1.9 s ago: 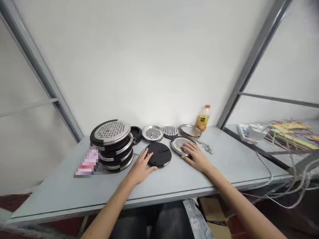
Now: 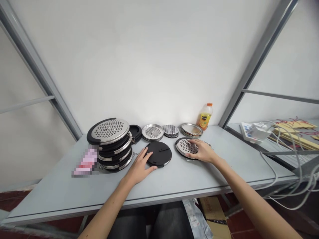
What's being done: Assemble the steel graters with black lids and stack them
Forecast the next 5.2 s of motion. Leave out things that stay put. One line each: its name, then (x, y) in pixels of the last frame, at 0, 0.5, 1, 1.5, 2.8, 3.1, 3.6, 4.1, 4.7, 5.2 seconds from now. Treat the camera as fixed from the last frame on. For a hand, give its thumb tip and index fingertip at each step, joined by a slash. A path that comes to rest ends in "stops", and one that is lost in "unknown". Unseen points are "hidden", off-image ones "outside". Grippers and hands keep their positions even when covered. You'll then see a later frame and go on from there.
round steel grater with black lid: (188, 147) (182, 144) (191, 150) (179, 144) (177, 146) (177, 146) (177, 145) (184, 144) stops
small metal hanging clip: hidden hidden hidden hidden hidden hidden hidden hidden (196, 139) (179, 133)
right hand: (187, 153)/(188, 141) (180, 146)/(182, 139) (189, 156)/(190, 146) (177, 149)/(179, 143) (194, 156)/(191, 150) (194, 157)/(191, 153) (180, 154)/(178, 142) (186, 148)/(183, 142) (198, 141)/(195, 142) (180, 134)/(178, 133)

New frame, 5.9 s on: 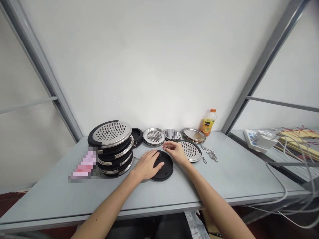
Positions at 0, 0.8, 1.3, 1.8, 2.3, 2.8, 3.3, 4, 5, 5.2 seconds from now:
small metal hanging clip: (163, 146) (162, 139) (156, 147) (159, 148) (163, 146) (159, 145) (155, 149) (156, 149) hidden hidden
left hand: (164, 163)/(162, 153) (154, 150)/(156, 146) (153, 147)/(156, 146) (156, 149)/(159, 146) (159, 158)/(160, 154) (157, 155)/(158, 154) (155, 151)/(155, 147) (157, 154)/(158, 148) stops
right hand: (164, 148)/(164, 145) (163, 138)/(162, 139) (158, 148)/(157, 146) (160, 148)/(158, 153) (164, 146)/(162, 145) (162, 145)/(158, 143) (159, 149)/(156, 148) (161, 151)/(156, 149) stops

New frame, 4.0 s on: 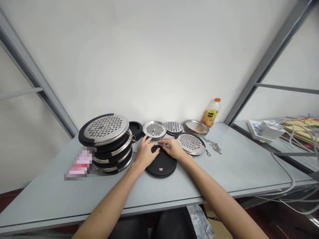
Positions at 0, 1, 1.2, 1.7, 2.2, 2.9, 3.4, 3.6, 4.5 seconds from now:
round steel grater with black lid: (161, 162) (162, 162) (161, 162) (162, 162) (162, 162) (162, 163) (162, 161) (162, 161) (159, 148)
small metal hanging clip: (157, 143) hidden hidden hidden hidden (163, 143) hidden hidden hidden
left hand: (158, 148)/(159, 143) (159, 149)/(158, 143) (159, 149)/(158, 143) (159, 148)/(157, 149) (159, 149)/(159, 146) (157, 152)/(158, 145) (162, 184)/(168, 156) (162, 180)/(168, 156) (152, 145)/(155, 138)
right hand: (162, 145)/(156, 144) (162, 146)/(156, 144) (162, 146)/(156, 145) (161, 147)/(157, 149) (165, 145)/(159, 143) (169, 141)/(162, 139) (169, 144)/(161, 142) (170, 144)/(161, 143) (164, 151)/(166, 146)

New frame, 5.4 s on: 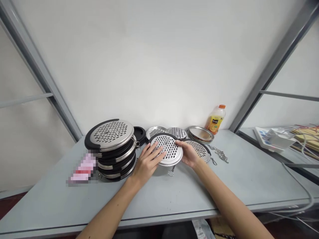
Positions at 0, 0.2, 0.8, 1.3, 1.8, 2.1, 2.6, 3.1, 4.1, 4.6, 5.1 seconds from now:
round steel grater with black lid: (165, 149) (165, 147) (171, 142) (175, 151) (171, 162) (169, 162) (167, 163) (166, 165) (166, 158) (165, 155) (169, 155)
small metal hanging clip: (171, 171) (175, 159) (169, 135) (190, 162) (178, 180) (180, 179) (178, 180) (173, 182) (164, 164) (156, 167) (159, 171)
left hand: (157, 159)/(167, 152) (157, 156)/(161, 147) (162, 154)/(162, 145) (160, 162)/(166, 152) (159, 166)/(167, 164) (160, 174)/(166, 164) (166, 171)/(161, 153) (170, 185)/(159, 152) (152, 155)/(154, 165) (155, 158)/(157, 148) (162, 163)/(161, 151)
right hand: (174, 142)/(169, 140) (180, 134)/(173, 138) (183, 137)/(176, 137) (193, 130)/(181, 132) (180, 138)/(171, 140) (167, 150)/(164, 150) (167, 156)/(163, 150) (167, 154)/(164, 154) (175, 163)/(170, 148) (177, 158)/(173, 152) (181, 156)/(178, 149)

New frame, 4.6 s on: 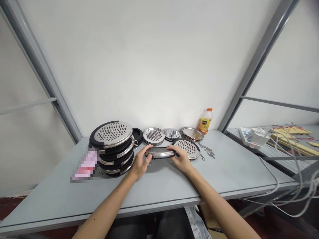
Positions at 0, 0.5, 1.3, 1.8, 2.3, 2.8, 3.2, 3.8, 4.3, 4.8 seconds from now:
round steel grater with black lid: (160, 152) (163, 152) (193, 133) (189, 144) (185, 146) (186, 145) (188, 146) (186, 143) stops
left hand: (151, 154)/(153, 146) (157, 159)/(156, 149) (151, 148)/(157, 149) (154, 151)/(161, 154) (155, 152)/(161, 155) (156, 153)/(161, 156) (159, 156)/(162, 157) (160, 158)/(162, 158) (160, 159)/(162, 158) (161, 160)/(162, 158)
right hand: (170, 154)/(167, 149) (173, 153)/(171, 147) (193, 137)/(194, 129) (187, 149)/(179, 142) (180, 155)/(180, 144) (181, 152)/(181, 143) (183, 155)/(183, 146) (180, 149)/(180, 142) (180, 151)/(181, 144) (178, 151)/(180, 142)

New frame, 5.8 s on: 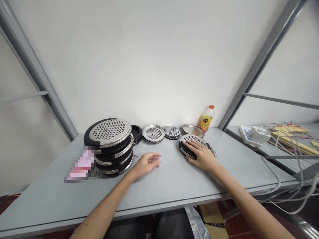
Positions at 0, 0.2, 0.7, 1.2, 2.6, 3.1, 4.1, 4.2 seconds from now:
left hand: (162, 160)/(162, 158) (162, 160)/(162, 157) (160, 159)/(161, 157) (151, 154)/(155, 154) (158, 164)/(156, 153) stops
right hand: (188, 156)/(184, 143) (190, 152)/(186, 144) (192, 153)/(187, 145) (165, 148)/(158, 146) (162, 154)/(160, 147) (162, 153)/(160, 148) (172, 127)/(170, 122) (176, 125)/(174, 122)

